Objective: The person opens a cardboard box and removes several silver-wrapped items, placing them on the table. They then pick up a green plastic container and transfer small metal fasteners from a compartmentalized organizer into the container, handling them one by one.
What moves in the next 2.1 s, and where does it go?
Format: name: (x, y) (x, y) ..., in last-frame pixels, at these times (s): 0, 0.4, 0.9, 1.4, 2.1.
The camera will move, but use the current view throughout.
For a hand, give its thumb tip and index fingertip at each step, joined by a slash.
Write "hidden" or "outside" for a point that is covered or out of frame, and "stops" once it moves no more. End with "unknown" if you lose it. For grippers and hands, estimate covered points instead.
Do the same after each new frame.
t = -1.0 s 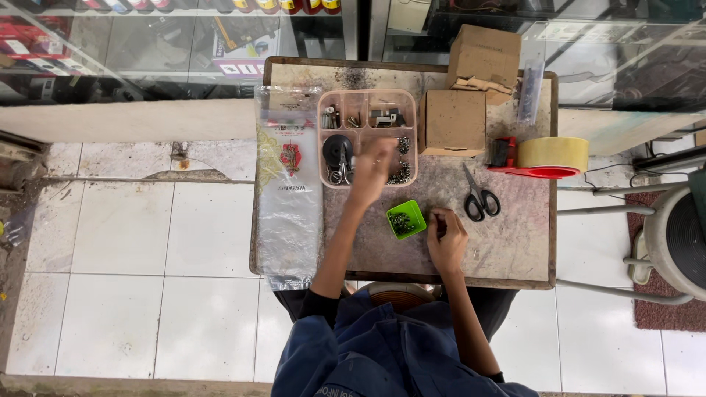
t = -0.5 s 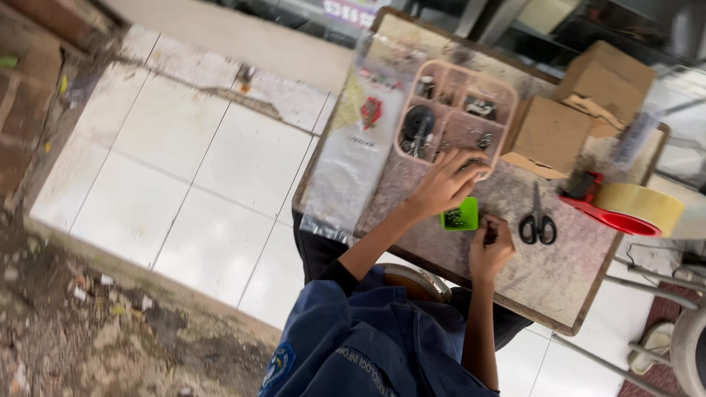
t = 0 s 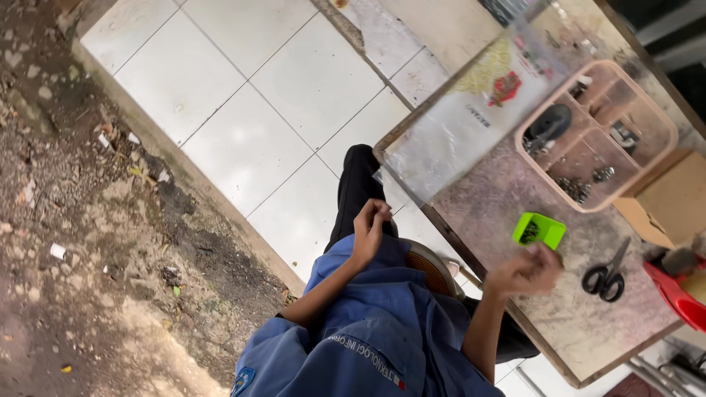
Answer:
small clear plastic bag: hidden (385, 190) (514, 244) (526, 251) (556, 253)
left hand: (383, 213)/(392, 216) (379, 208)/(379, 232) (451, 247)/(437, 256) (523, 238)/(520, 224) (566, 248)/(569, 216)
right hand: (546, 256)/(539, 250) (428, 156)/(434, 127) (508, 246)/(515, 197) (514, 277)/(535, 271) (519, 259)/(528, 262)

